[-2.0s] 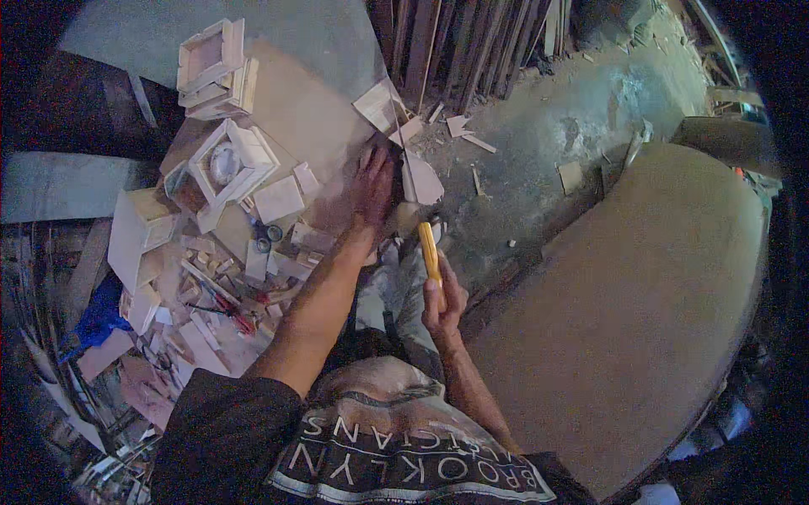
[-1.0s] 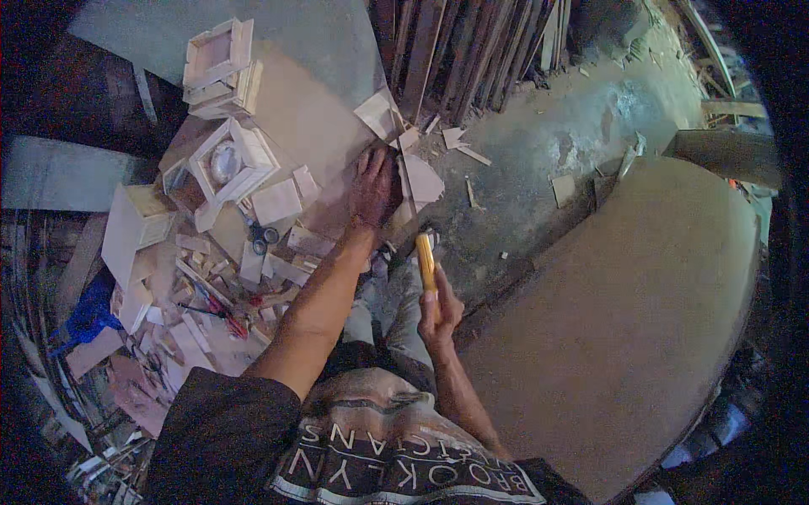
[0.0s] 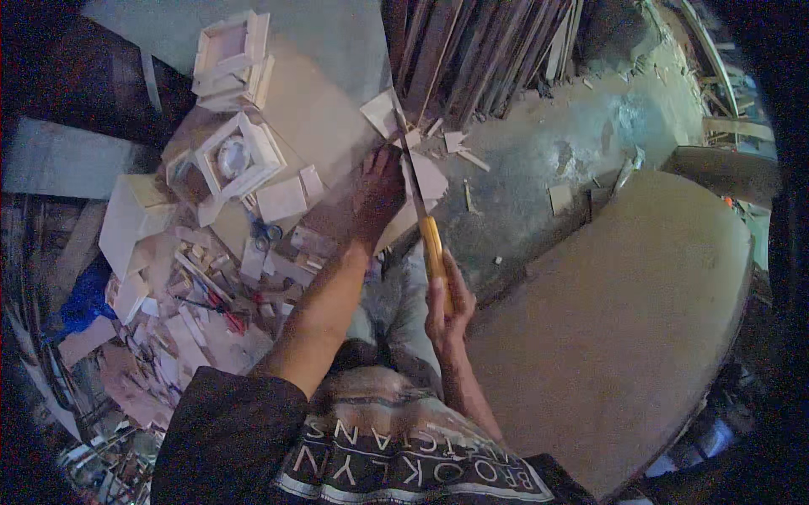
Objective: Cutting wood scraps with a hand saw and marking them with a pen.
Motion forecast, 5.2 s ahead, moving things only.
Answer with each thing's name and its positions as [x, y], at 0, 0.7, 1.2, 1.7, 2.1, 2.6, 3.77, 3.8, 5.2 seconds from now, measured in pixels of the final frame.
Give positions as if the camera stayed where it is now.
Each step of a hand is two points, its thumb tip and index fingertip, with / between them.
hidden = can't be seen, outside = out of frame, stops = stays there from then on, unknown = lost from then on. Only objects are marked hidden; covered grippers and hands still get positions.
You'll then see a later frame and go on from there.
hand saw with yellow handle: [421, 206] [422, 182] [420, 165] [424, 166] [469, 169] [490, 203] [546, 143] [544, 142] [492, 113]
thin shaped plywood piece: [420, 177] [416, 172] [413, 178] [408, 182] [416, 180] [405, 186] [411, 175] [410, 178] [365, 217]
left hand: [395, 172]/[398, 152] [396, 174]/[401, 154] [398, 174]/[399, 157] [398, 154]/[393, 130] [384, 181]/[394, 163] [383, 179]/[375, 151] [411, 191]/[385, 168] [412, 194]/[389, 173] [387, 246]/[356, 232]
right hand: [438, 272]/[448, 249] [439, 238]/[443, 216] [435, 213]/[438, 195] [439, 218]/[443, 200] [504, 216]/[496, 200] [518, 241]/[520, 223] [556, 163]/[554, 143] [556, 165]/[552, 145] [559, 118]/[535, 117]

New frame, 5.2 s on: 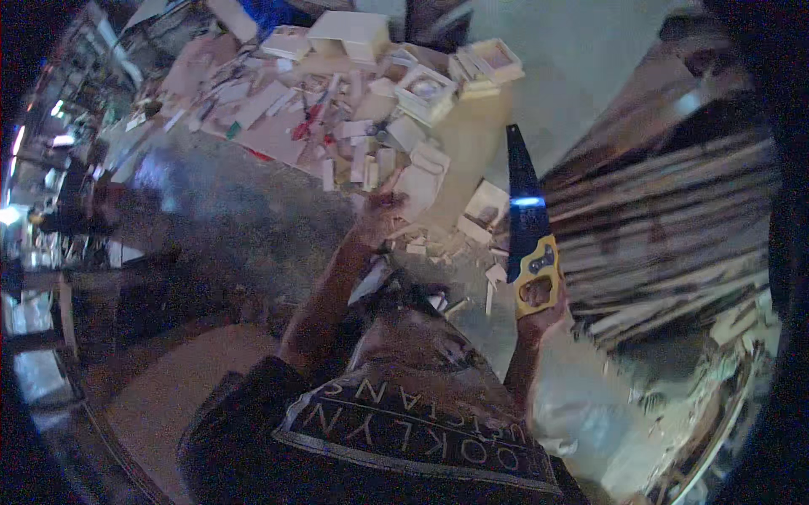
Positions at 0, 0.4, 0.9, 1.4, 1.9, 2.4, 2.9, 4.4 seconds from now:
hand saw with yellow handle: [531, 231] [459, 194] [438, 181] [407, 168] stops
thin shaped plywood piece: [420, 181] [346, 182] [275, 178] [237, 171] [221, 141] [252, 131] stops
red utility knife: [307, 122] [307, 122] [307, 122] [307, 122] [335, 118] [264, 121] [261, 128] [275, 127]
left hand: [406, 205]/[407, 179] [337, 197]/[332, 176] [270, 184]/[278, 169] [230, 177]/[230, 164] [218, 146]/[217, 138] [249, 134]/[250, 129] [252, 135]/[259, 126] [250, 138]/[260, 130]
right hand: [560, 286]/[549, 269] [498, 236]/[479, 225] [456, 229]/[454, 230] [349, 154]/[359, 144] [333, 129]/[345, 118] [266, 129]/[279, 119] [264, 134]/[271, 127] [277, 134]/[282, 140]

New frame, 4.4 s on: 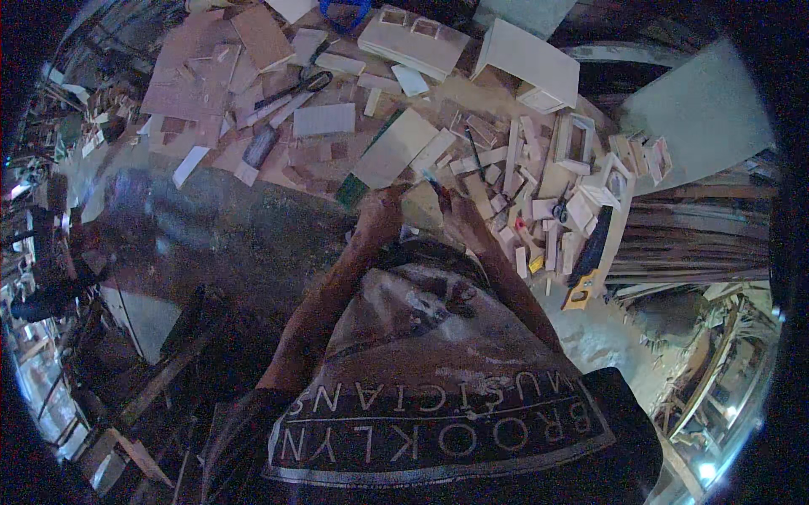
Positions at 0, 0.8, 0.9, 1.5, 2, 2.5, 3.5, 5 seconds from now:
thin shaped plywood piece: [404, 189] [407, 189] [401, 190] [410, 189] [397, 190] [411, 187] [382, 171] [402, 184]
red utility knife: [439, 189] [439, 188] [432, 190] [443, 192] [431, 186] [443, 186] [429, 145] [429, 187]
left hand: [398, 201]/[408, 187] [399, 205]/[408, 188] [396, 207]/[404, 190] [398, 199]/[406, 189] [397, 202]/[404, 184] [402, 201]/[405, 183] [358, 185]/[374, 173] [398, 197]/[395, 189]
right hand: [442, 198]/[441, 202] [443, 201]/[441, 200] [435, 201]/[443, 196] [435, 201]/[433, 196] [434, 189]/[432, 187] [439, 193]/[443, 193] [408, 155]/[413, 141] [432, 195]/[432, 183]

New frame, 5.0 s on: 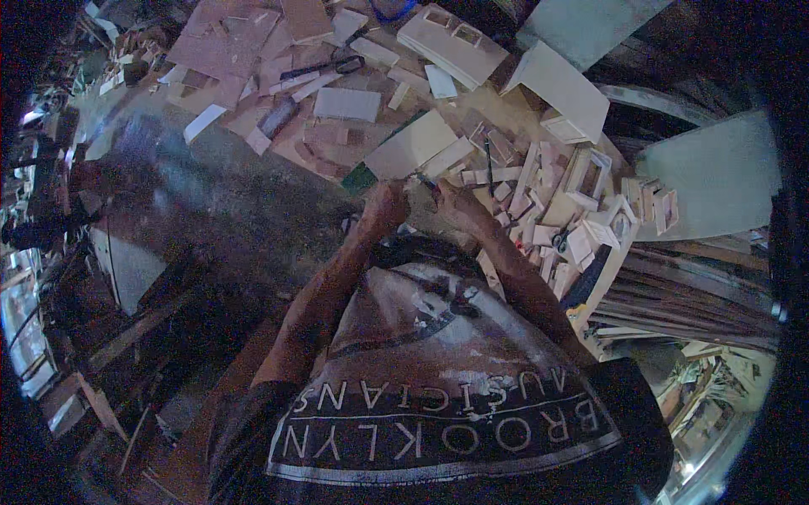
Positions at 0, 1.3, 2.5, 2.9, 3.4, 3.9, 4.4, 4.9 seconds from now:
thin shaped plywood piece: [408, 183] [409, 182] [418, 180] [421, 181] [406, 182] [415, 197] [415, 162] [387, 168]
red utility knife: [435, 191] [431, 192] [444, 202] [440, 207] [433, 199] [467, 176] [465, 113] [423, 139]
left hand: [403, 195]/[401, 187] [402, 198]/[405, 192] [408, 200]/[411, 181] [408, 191]/[413, 172] [401, 196]/[405, 181] [414, 191]/[419, 183] [400, 156]/[395, 137] [360, 166]/[365, 161]
right hand: [437, 199]/[438, 187] [431, 204]/[434, 193] [439, 213]/[445, 207] [432, 206]/[442, 207] [432, 185]/[425, 194] [452, 178]/[459, 174] [433, 123]/[439, 120] [400, 153]/[403, 147]

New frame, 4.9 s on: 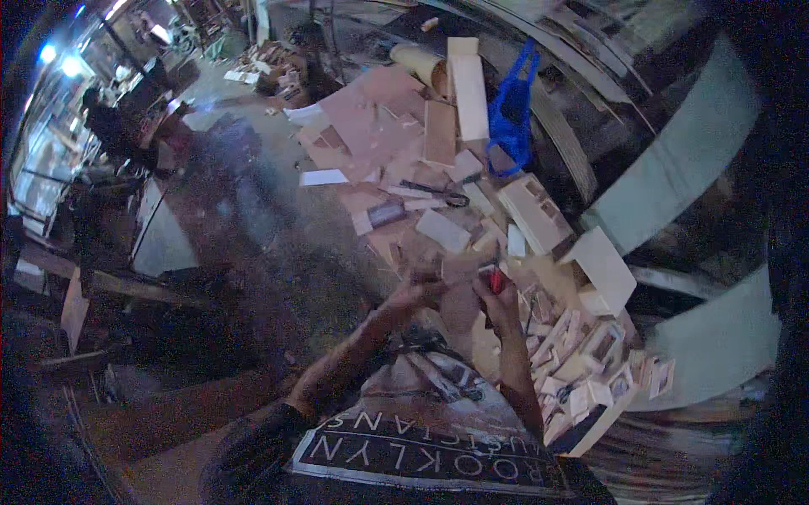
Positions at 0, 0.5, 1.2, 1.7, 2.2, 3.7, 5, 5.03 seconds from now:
thin shaped plywood piece: [461, 290] [449, 293] [436, 304] [418, 292] [413, 256] [422, 238] [468, 301] [467, 300]
red utility knife: [496, 279] [477, 266] [479, 284] [454, 271] [441, 245] [457, 247] [519, 305] [518, 305]
left hand: [444, 281]/[446, 279] [433, 286]/[438, 287] [414, 280]/[410, 290] [403, 273]/[407, 284] [400, 254]/[406, 254] [415, 238]/[417, 239] [472, 271]/[484, 289] [472, 269]/[485, 290]
right hand: [475, 283]/[478, 280] [461, 273]/[461, 270] [459, 287]/[465, 282] [439, 272]/[445, 272] [426, 243]/[431, 248] [438, 239]/[439, 242] [506, 298]/[503, 298] [505, 296]/[502, 296]

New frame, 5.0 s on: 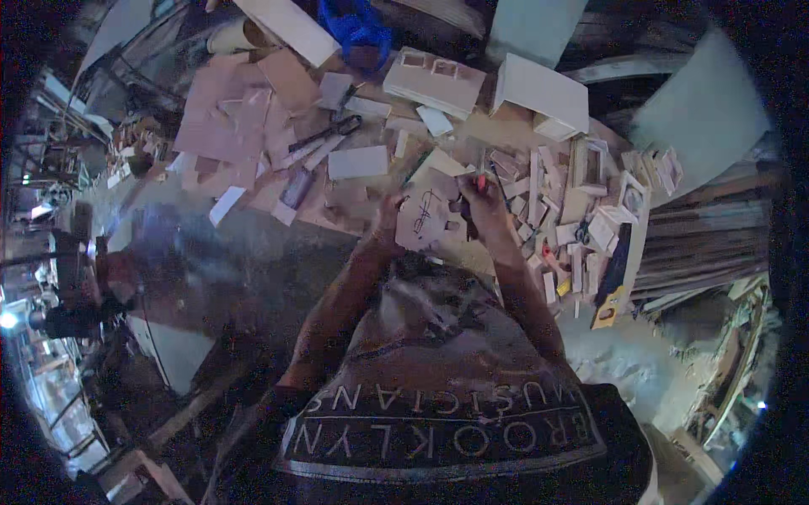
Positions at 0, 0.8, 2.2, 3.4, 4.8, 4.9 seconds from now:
thin shaped plywood piece: [426, 215] [410, 188] [406, 182] [446, 186] [424, 188] [424, 188]
red utility knife: [480, 184] [470, 183] [458, 194] [482, 217] [476, 206] [476, 206]
left hand: [408, 185]/[436, 193] [394, 163]/[428, 173] [392, 184]/[392, 163] [314, 197]/[305, 177] [393, 176]/[391, 141] [394, 176]/[394, 142]
right hand: [461, 184]/[459, 186] [450, 179]/[450, 174] [435, 189]/[436, 201] [464, 216]/[475, 211] [489, 241]/[506, 229] [492, 235]/[506, 223]

